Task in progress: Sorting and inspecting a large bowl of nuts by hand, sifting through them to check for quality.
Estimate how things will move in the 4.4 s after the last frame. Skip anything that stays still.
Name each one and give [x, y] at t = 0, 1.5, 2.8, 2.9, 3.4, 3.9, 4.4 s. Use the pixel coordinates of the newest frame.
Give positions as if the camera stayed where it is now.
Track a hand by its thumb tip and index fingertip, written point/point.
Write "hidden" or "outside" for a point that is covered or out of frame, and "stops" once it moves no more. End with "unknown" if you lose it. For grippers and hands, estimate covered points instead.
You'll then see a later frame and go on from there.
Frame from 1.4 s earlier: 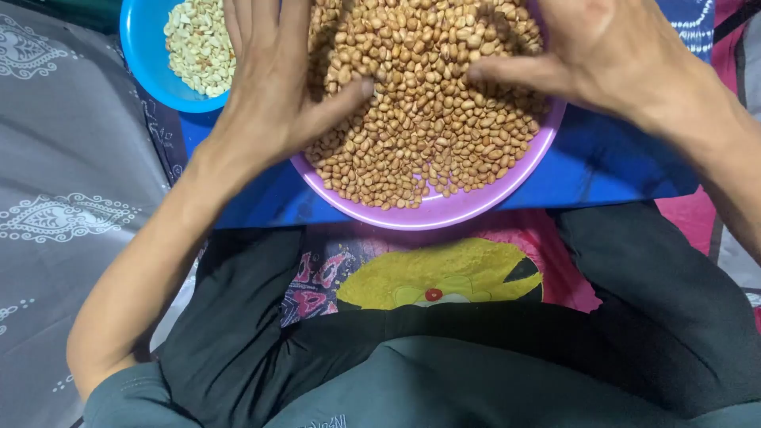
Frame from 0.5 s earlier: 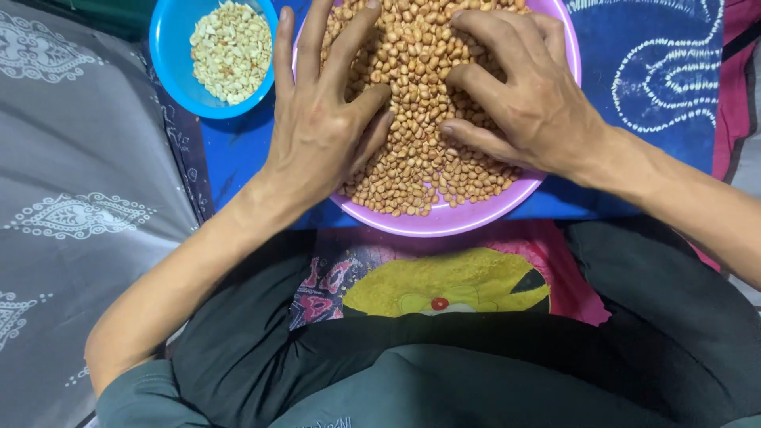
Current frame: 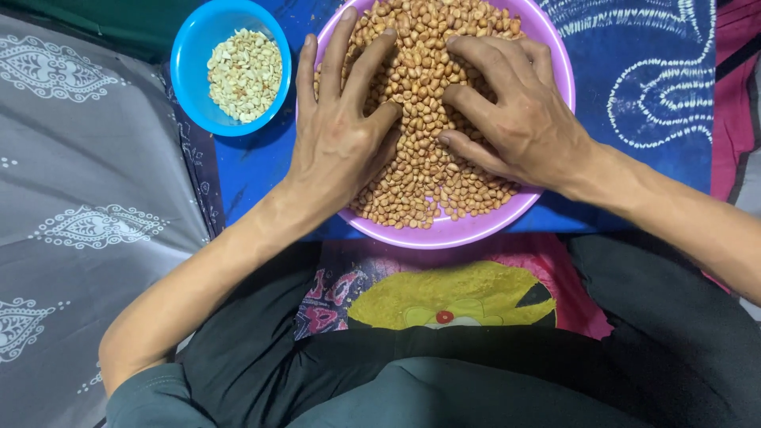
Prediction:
left hand: [395, 122]/[386, 114] [348, 87]/[333, 96] [399, 114]/[396, 70] [382, 94]/[393, 69] [405, 139]/[402, 80] [410, 133]/[401, 71] [389, 101]/[397, 77]
right hand: [442, 132]/[452, 93] [449, 126]/[452, 85] [455, 116]/[455, 79] [453, 118]/[452, 79] [420, 165]/[413, 108] [448, 116]/[441, 90] [441, 118]/[442, 102]

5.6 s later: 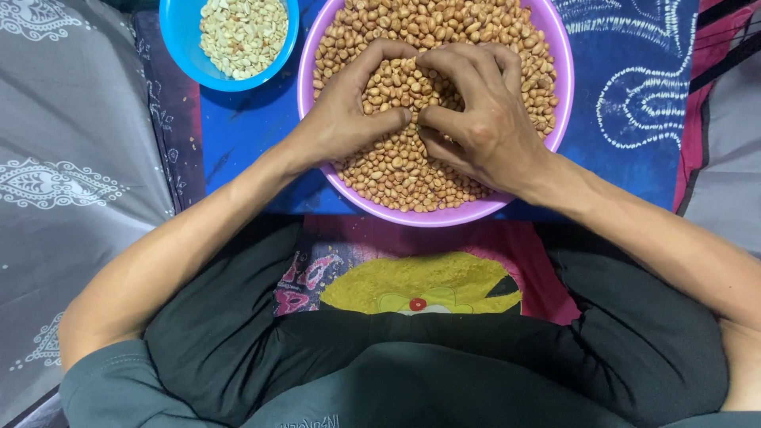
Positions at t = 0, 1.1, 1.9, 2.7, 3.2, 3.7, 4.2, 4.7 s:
left hand: [396, 118]/[413, 54] [400, 128]/[418, 59] [403, 125]/[398, 123] [399, 122]/[420, 57] stops
right hand: [419, 128]/[431, 123] [420, 107]/[435, 107] [240, 19]/[248, 18] [440, 139]/[440, 134] [431, 135]/[438, 125] [425, 134]/[434, 125] [416, 148]/[422, 141] [428, 156]/[427, 142]

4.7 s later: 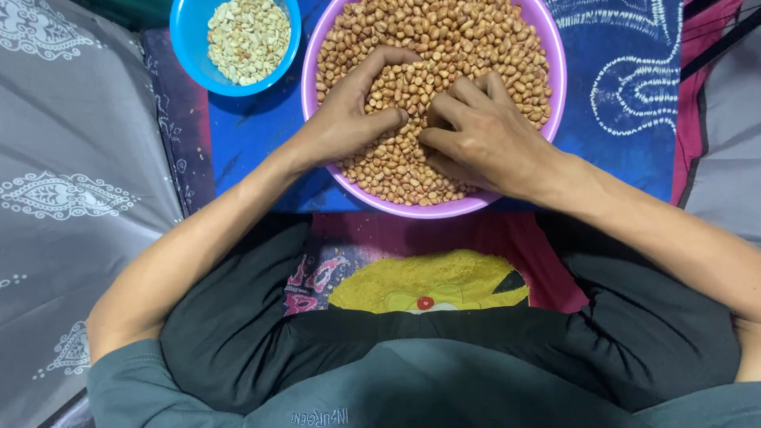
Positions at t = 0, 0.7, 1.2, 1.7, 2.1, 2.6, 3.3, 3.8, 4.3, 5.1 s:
left hand: [393, 118]/[414, 58] [390, 120]/[413, 61] [393, 113]/[414, 57] [389, 108]/[411, 56] [390, 109]/[412, 60] [391, 105]/[408, 56] [402, 129]/[411, 133] [388, 99]/[404, 88] [385, 94]/[404, 77] [381, 90]/[402, 64]
right hand: [428, 151]/[427, 138] [403, 175]/[412, 150] [440, 95]/[448, 92] [414, 91]/[427, 97] [438, 173]/[427, 93] [429, 82]/[433, 67] [417, 146]/[438, 129] [415, 77]/[438, 72] [461, 218]/[445, 220] [523, 101]/[450, 82]

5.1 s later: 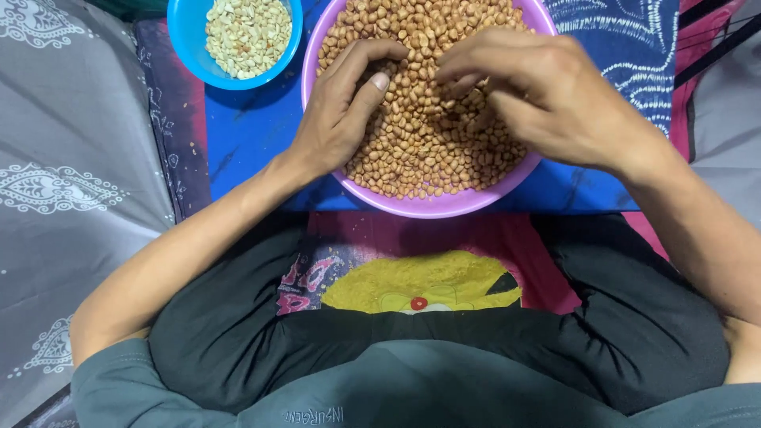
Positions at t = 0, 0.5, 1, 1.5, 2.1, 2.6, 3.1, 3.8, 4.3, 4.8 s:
handful of brown peanuts: hidden [422, 77] [430, 90] [428, 91] [443, 97] [445, 96] [441, 97] hidden hidden hidden
left hand: [379, 81]/[401, 56] [395, 95]/[402, 48] [408, 108]/[412, 55] [382, 81]/[404, 51] [383, 87]/[398, 44] [414, 115]/[417, 89] [411, 114]/[416, 91] [415, 106]/[418, 93] [470, 103]/[460, 103] [415, 96]/[407, 91]
right hand: [521, 95]/[448, 74] [444, 90]/[424, 76] [462, 49]/[428, 61] [447, 110]/[414, 73] [466, 75]/[436, 71] [469, 70]/[424, 66] [465, 115]/[422, 67] [472, 123]/[415, 53] [473, 115]/outside [449, 90]/[425, 16]

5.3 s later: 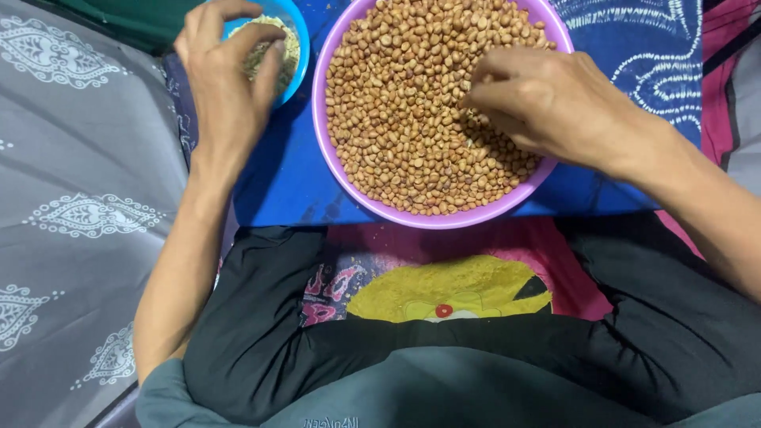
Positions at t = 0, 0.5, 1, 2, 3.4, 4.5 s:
pale split peanut: hidden [471, 86] [457, 124] hidden hidden hidden
left hand: [281, 48]/[282, 34] [378, 107]/[376, 95] [402, 116]/[407, 97] [261, 48]/[266, 38] [380, 152]/[368, 93] [386, 97]/[396, 88]
right hand: [492, 106]/[475, 100] [481, 146]/[479, 139] [463, 129]/[458, 119] [391, 182]/[362, 170] [481, 102]/[503, 109] [489, 52]/[475, 86]

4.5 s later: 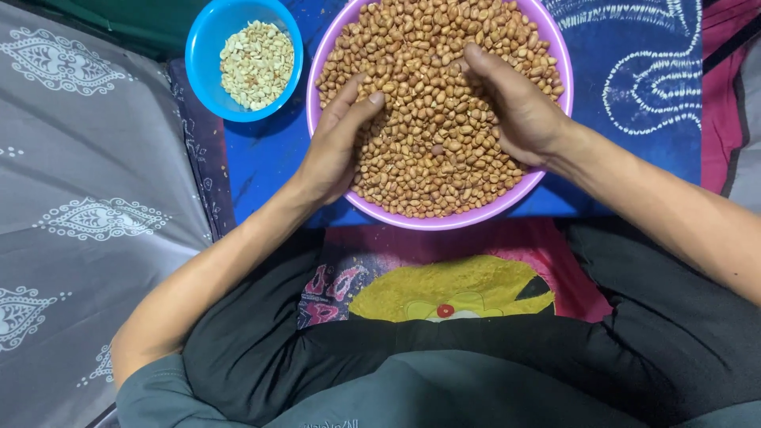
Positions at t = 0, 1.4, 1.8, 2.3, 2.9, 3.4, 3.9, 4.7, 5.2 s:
pale split peanut: hidden hidden hidden [449, 98] [395, 75] hidden hidden hidden hidden
left hand: [379, 101]/[391, 91] [399, 129]/[406, 92] [416, 137]/[429, 109] [452, 104]/[441, 100] [391, 74]/[389, 74] [256, 68]/[263, 54] [429, 220]/[427, 95] [386, 158]/[356, 56] [470, 145]/[413, 44]
right hand: [480, 53]/[469, 87] [448, 120]/[430, 88] [449, 123]/[440, 105] [456, 107]/[447, 102] [461, 71]/[431, 97] [452, 57]/[429, 72] [453, 226]/[423, 114] [519, 105]/[519, 24] [458, 97]/[450, 77]

